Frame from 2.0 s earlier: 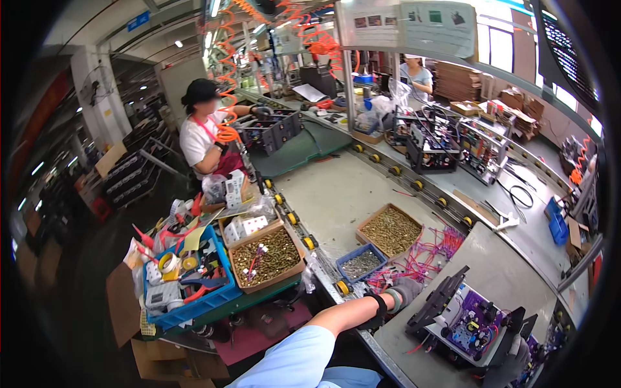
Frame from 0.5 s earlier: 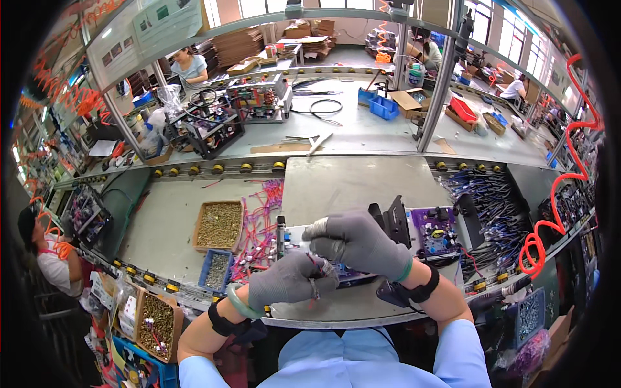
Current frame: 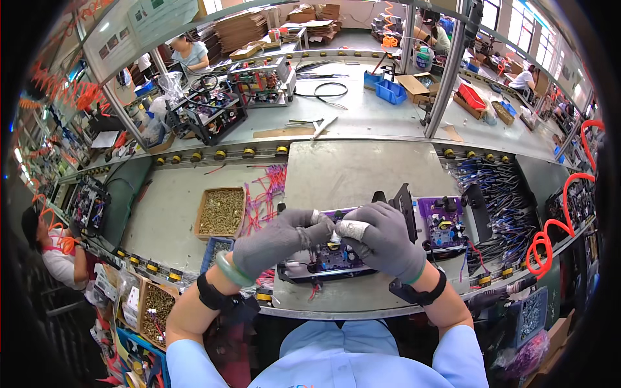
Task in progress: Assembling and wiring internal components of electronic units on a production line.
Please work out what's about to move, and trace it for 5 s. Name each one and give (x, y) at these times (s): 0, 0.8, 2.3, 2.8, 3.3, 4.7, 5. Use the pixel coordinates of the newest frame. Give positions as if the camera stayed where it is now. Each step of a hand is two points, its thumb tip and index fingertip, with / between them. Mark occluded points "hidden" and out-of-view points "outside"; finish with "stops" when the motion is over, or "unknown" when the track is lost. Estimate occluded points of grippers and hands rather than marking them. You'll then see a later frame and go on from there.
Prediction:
left hand: (325, 229)/(325, 238) (321, 236)/(318, 231) (294, 245)/(304, 238) (286, 243)/(293, 236) (289, 240)/(280, 230) (252, 260)/(249, 258) (252, 242)/(253, 241)
right hand: (347, 236)/(341, 226) (365, 239)/(366, 231) (337, 245)/(339, 232) (297, 242)/(295, 237) (305, 225)/(305, 224) (390, 236)/(394, 220) (385, 231)/(385, 217)

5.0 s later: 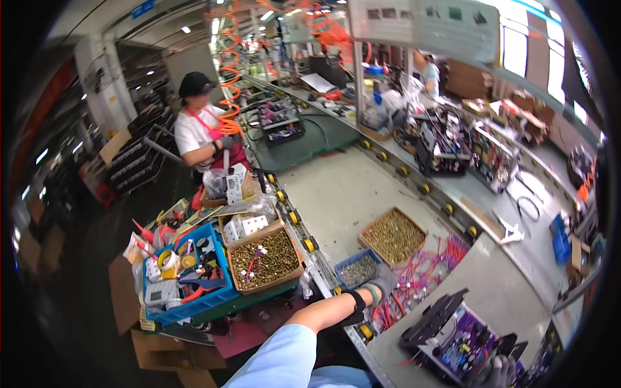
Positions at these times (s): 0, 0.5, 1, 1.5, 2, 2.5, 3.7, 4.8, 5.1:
red wire with purple terminal: hidden hidden hidden (507, 302) (513, 344) (482, 354) (479, 341) (492, 339) (491, 339)
red wire with black terminal: hidden hidden (429, 243) (477, 300) (427, 261) (484, 319) (475, 337) (482, 325) (484, 324)
left hand: (386, 277)/(387, 275) (379, 287)/(377, 286) (418, 256)/(428, 239) (463, 314)/(468, 303) (426, 265)/(425, 268) (481, 328)/(485, 328) (471, 345)/(464, 342) (479, 340)/(469, 338) (478, 341)/(470, 338)
right hand: (488, 363)/(497, 354) (494, 360)/(496, 355) (502, 354)/(509, 336) (483, 304)/(480, 307) (493, 346)/(496, 341) (476, 353)/(480, 351) (476, 358)/(479, 353) (484, 346)/(488, 345) (483, 346)/(488, 343)

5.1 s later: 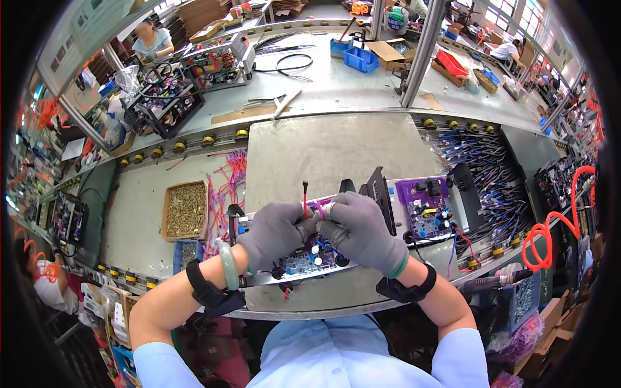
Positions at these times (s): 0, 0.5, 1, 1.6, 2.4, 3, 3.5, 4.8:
red wire with black terminal: (305, 202) (314, 219) (314, 225) (328, 204) (344, 204) (341, 210) (336, 206) (336, 206)
left hand: (317, 220)/(309, 224) (305, 229)/(301, 227) (305, 235)/(307, 231) (328, 223)/(332, 217) (339, 214)/(337, 210) (334, 218)/(332, 215) (335, 217)/(331, 207) (331, 220)/(326, 216)
right hand: (321, 225)/(322, 218) (323, 225)/(324, 217) (329, 221)/(331, 211) (361, 235)/(351, 215) (365, 215)/(364, 186) (365, 218)/(362, 192) (361, 216)/(362, 190) (355, 220)/(357, 195)

